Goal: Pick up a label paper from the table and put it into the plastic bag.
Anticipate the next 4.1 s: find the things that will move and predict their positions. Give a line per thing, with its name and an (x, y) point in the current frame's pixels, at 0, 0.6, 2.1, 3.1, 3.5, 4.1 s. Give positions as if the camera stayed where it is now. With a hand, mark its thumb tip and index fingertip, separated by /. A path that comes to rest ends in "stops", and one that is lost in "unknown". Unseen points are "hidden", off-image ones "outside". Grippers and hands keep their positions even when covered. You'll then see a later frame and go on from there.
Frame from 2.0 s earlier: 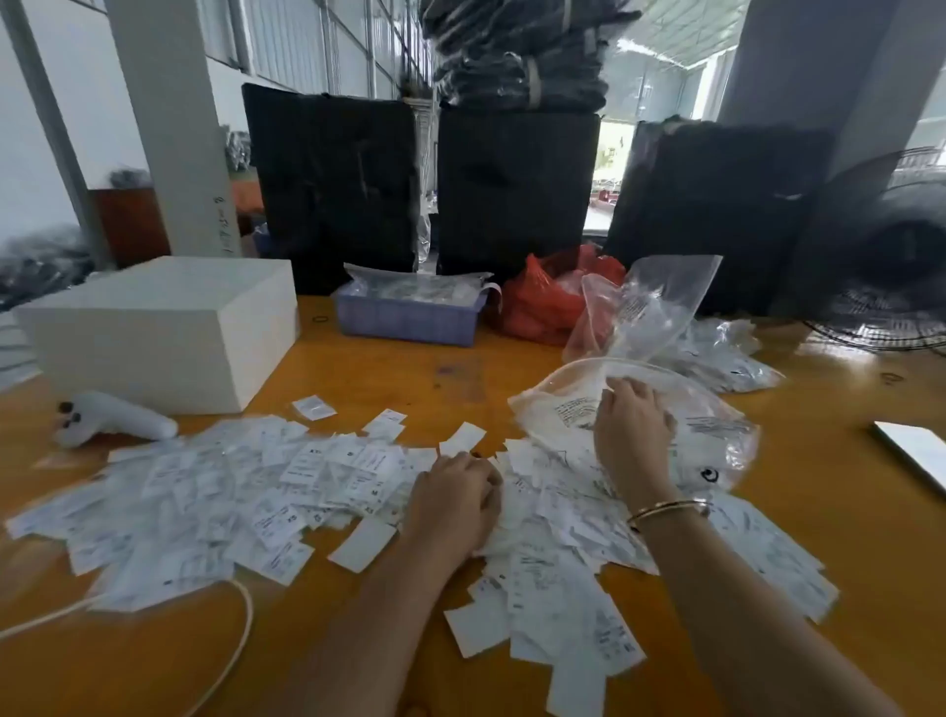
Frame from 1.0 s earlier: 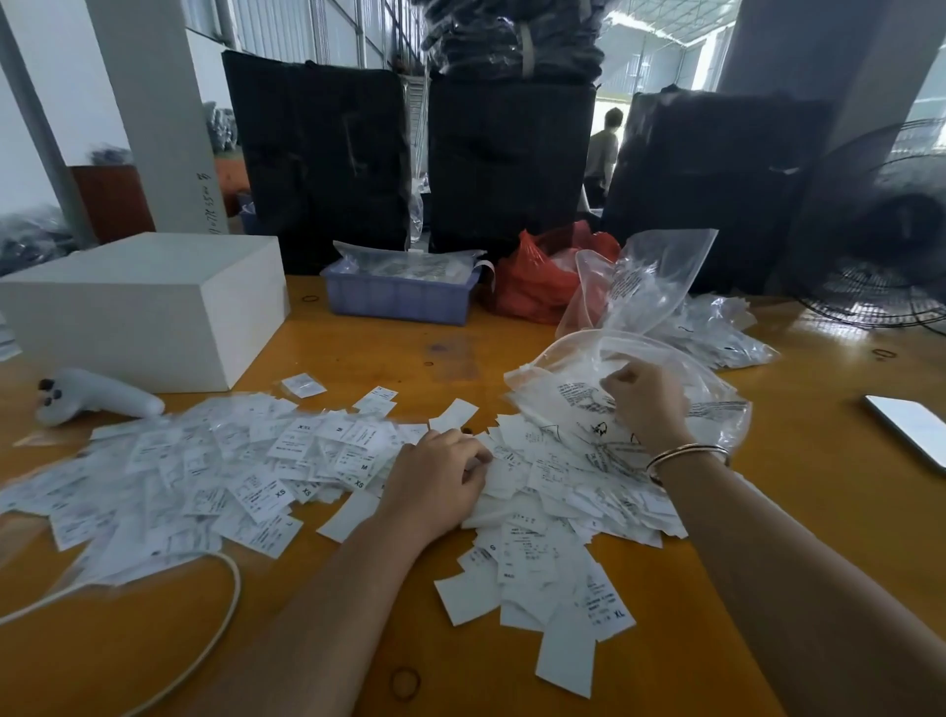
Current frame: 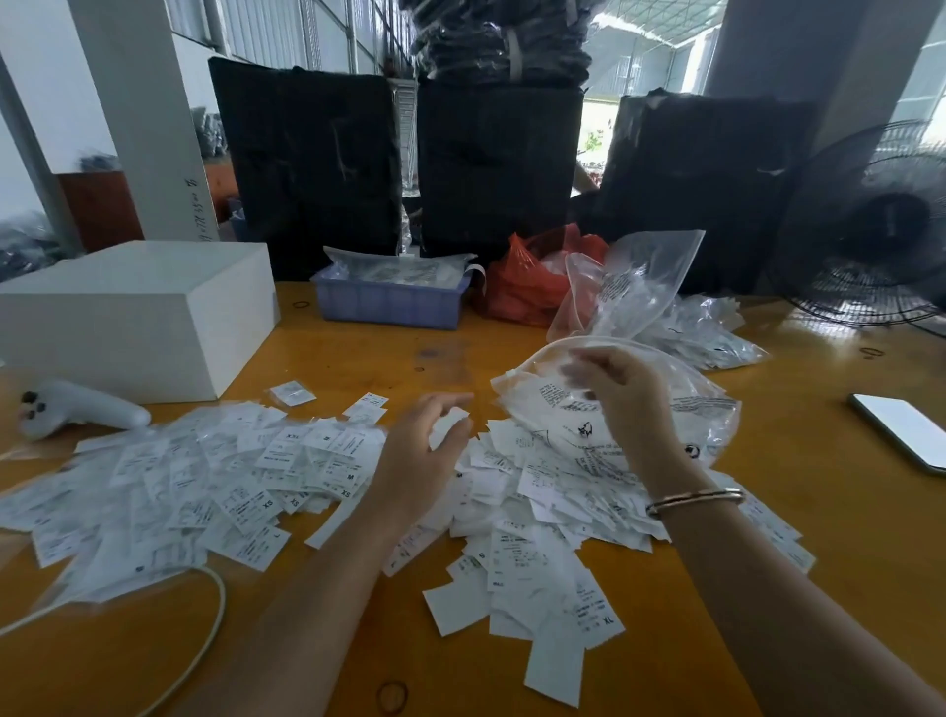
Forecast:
small clear plastic bag: (573, 373) (493, 444) (470, 434) (467, 435) (470, 438) (474, 439)
white printed label paper: hidden hidden (527, 419) (519, 427) (509, 445) (543, 419)
left hand: (472, 414)/(478, 393) (474, 437)/(478, 438) (480, 435)/(482, 427) (480, 426)/(488, 438) stops
right hand: (571, 361)/(564, 358) (523, 458)/(519, 443) (536, 419)/(538, 400) (528, 430)/(525, 413) (522, 442)/(514, 428) (539, 416)/(546, 399)

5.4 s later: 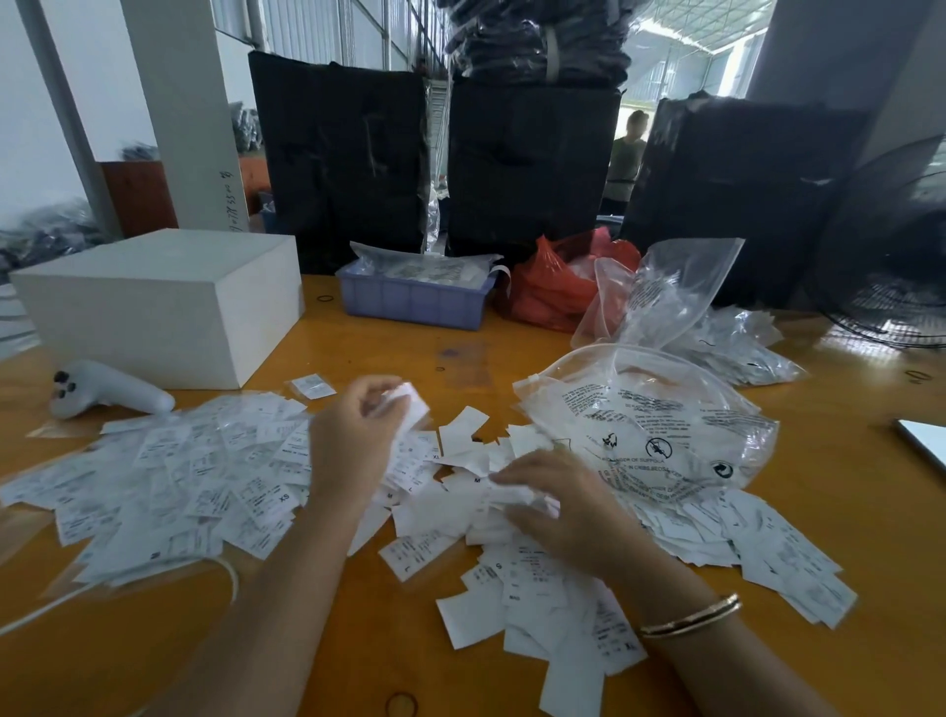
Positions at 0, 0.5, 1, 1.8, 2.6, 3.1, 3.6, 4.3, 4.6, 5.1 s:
small clear plastic bag: hidden hidden (492, 446) (444, 402) (441, 413) (449, 418) (491, 441) stops
white printed label paper: hidden hidden hidden hidden (517, 480) (528, 443) (527, 443) (567, 424) (564, 424) (553, 430)
left hand: (406, 391)/(402, 378) (449, 437)/(461, 426) (497, 440)/(491, 427) (453, 425)/(455, 405) (446, 407)/(458, 420) (463, 419)/(458, 408) (494, 451)/(505, 427) (510, 438)/(516, 435) (514, 441)/(519, 443) (508, 436)/(519, 445)
right hand: (501, 497)/(481, 469) (480, 508)/(447, 478) (519, 454)/(509, 453) (484, 484)/(475, 458) (534, 469)/(507, 457) (522, 446)/(507, 430) (518, 450)/(514, 454) (564, 422)/(572, 420) (562, 422)/(574, 420) (552, 425)/(563, 426)

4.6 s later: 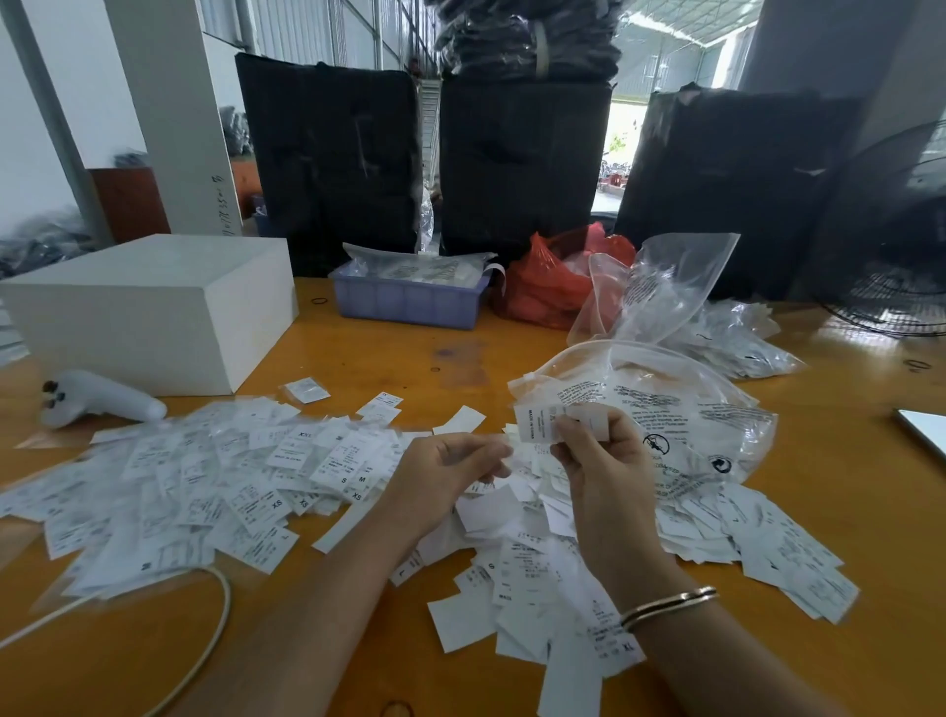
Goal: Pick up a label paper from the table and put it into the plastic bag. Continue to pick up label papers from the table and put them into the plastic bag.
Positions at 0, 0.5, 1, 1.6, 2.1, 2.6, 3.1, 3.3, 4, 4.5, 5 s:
small clear plastic bag: (492, 446) (490, 440) (490, 441) (482, 433) (472, 428) (480, 435) (479, 445) (487, 460) hidden hidden hidden
white printed label paper: (559, 423) (547, 429) (544, 425) (566, 413) (548, 424) (532, 440) (503, 441) (490, 460) hidden hidden hidden
small clear plastic bag: hidden hidden hidden hidden hidden hidden hidden hidden hidden (596, 385) (478, 447)
left hand: (507, 442)/(514, 443) (502, 437)/(514, 445) (503, 439)/(519, 451) (501, 440)/(495, 433) (496, 440)/(488, 420) (493, 432)/(489, 422) (493, 439)/(490, 433) (499, 447)/(494, 439) (361, 432)/(346, 401) (468, 430)/(476, 422) (461, 430)/(467, 431)
right hand: (557, 421)/(568, 419) (546, 425)/(557, 425) (551, 422)/(561, 425) (562, 416)/(572, 401) (542, 427)/(553, 418) (530, 443)/(532, 432) (533, 438)/(532, 414) (512, 452)/(503, 440) (637, 411)/(642, 416) (591, 381)/(594, 381) (473, 466)/(479, 427)

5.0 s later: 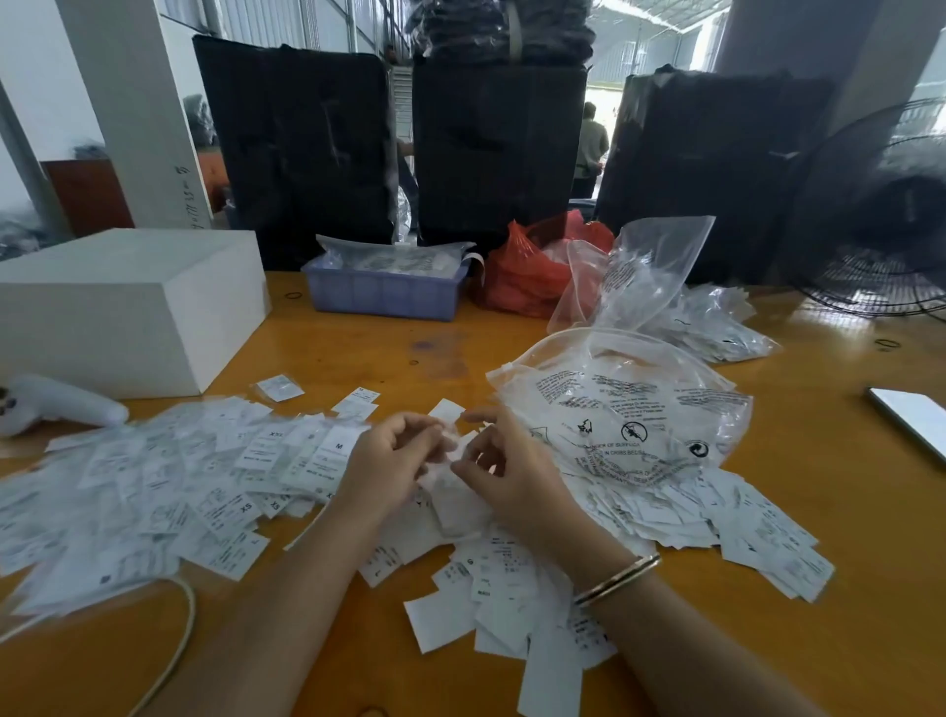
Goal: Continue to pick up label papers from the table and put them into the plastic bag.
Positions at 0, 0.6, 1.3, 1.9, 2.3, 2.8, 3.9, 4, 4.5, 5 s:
small clear plastic bag: (455, 441) (438, 425) (456, 440) (464, 445) (468, 447) (462, 445) (350, 411) (355, 413) hidden hidden
white printed label paper: hidden hidden (499, 423) (510, 413) (495, 430) (476, 442) (350, 411) (355, 413) hidden hidden
left hand: (438, 424)/(444, 425) (433, 408)/(435, 408) (460, 428)/(451, 434) (474, 449)/(454, 446) (487, 456)/(466, 457) (490, 454)/(478, 445) (363, 411)/(346, 382) (361, 421)/(342, 386) (426, 439)/(433, 423) (463, 460)/(476, 454)
right hand: (450, 460)/(455, 420) (448, 474)/(458, 463) (503, 435)/(498, 434) (503, 425)/(520, 380) (486, 424)/(492, 426) (476, 433)/(478, 436) (612, 377)/(606, 369) (611, 402)/(619, 403) (629, 405)/(626, 413) (623, 369)/(624, 380)

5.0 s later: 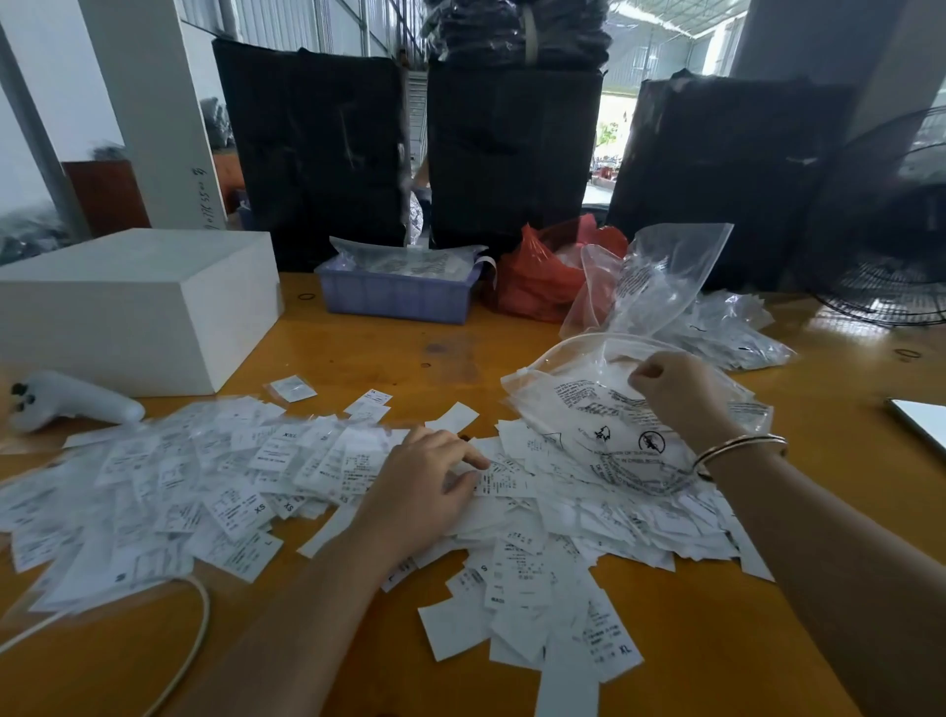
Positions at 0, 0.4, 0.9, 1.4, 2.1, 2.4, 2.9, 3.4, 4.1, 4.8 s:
small clear plastic bag: (628, 377) (552, 401) (491, 437) (466, 419) (476, 430) (479, 435) (469, 422) (470, 423) (469, 423) (469, 434)
white printed label paper: hidden hidden hidden hidden (516, 441) (510, 446) (554, 413) (539, 429) (535, 438) (522, 449)
left hand: (477, 465)/(489, 459) (485, 422)/(496, 429) (474, 441)/(470, 445) (456, 413)/(456, 420) (486, 441)/(480, 415) (477, 425)/(480, 438) (450, 407)/(467, 419) (461, 412)/(475, 433) (455, 412)/(470, 425) (475, 430)/(478, 427)
right hand: (638, 376)/(639, 386) (570, 391)/(562, 397) (519, 423)/(517, 423) (505, 470)/(511, 469) (499, 446)/(499, 458) (500, 439)/(497, 445) (548, 415)/(555, 394) (530, 427)/(537, 413) (530, 435)/(535, 424) (527, 446)/(518, 432)

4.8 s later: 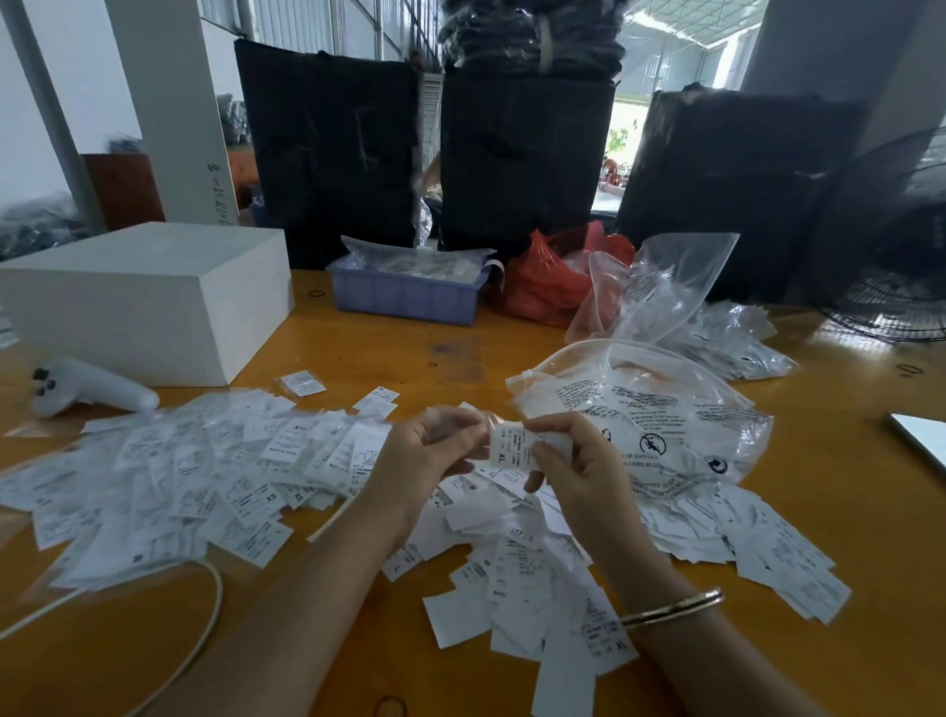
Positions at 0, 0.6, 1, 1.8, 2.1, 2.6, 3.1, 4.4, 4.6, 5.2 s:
small clear plastic bag: (476, 432) (477, 449) (467, 451) (476, 455) (475, 456) (471, 452) (483, 451) (480, 434) stops
white printed label paper: (528, 448) (526, 456) (516, 460) (517, 462) (512, 463) (489, 463) (495, 465) (515, 428) (516, 427) (510, 450)
left hand: (482, 429)/(486, 426) (482, 430)/(489, 438) (478, 421)/(477, 443) (481, 429)/(492, 445) (489, 423)/(492, 450) (478, 412)/(486, 434) (500, 428)/(503, 440) (481, 420)/(485, 425) (485, 422)/(488, 427) (492, 432)/(487, 418)
right hand: (532, 446)/(524, 432) (529, 450)/(522, 436) (522, 456)/(510, 443) (524, 456)/(507, 435) (518, 457)/(511, 432) (494, 459)/(485, 458) (492, 466)/(495, 478) (537, 433)/(526, 406) (538, 432)/(527, 404) (528, 451)/(508, 437)

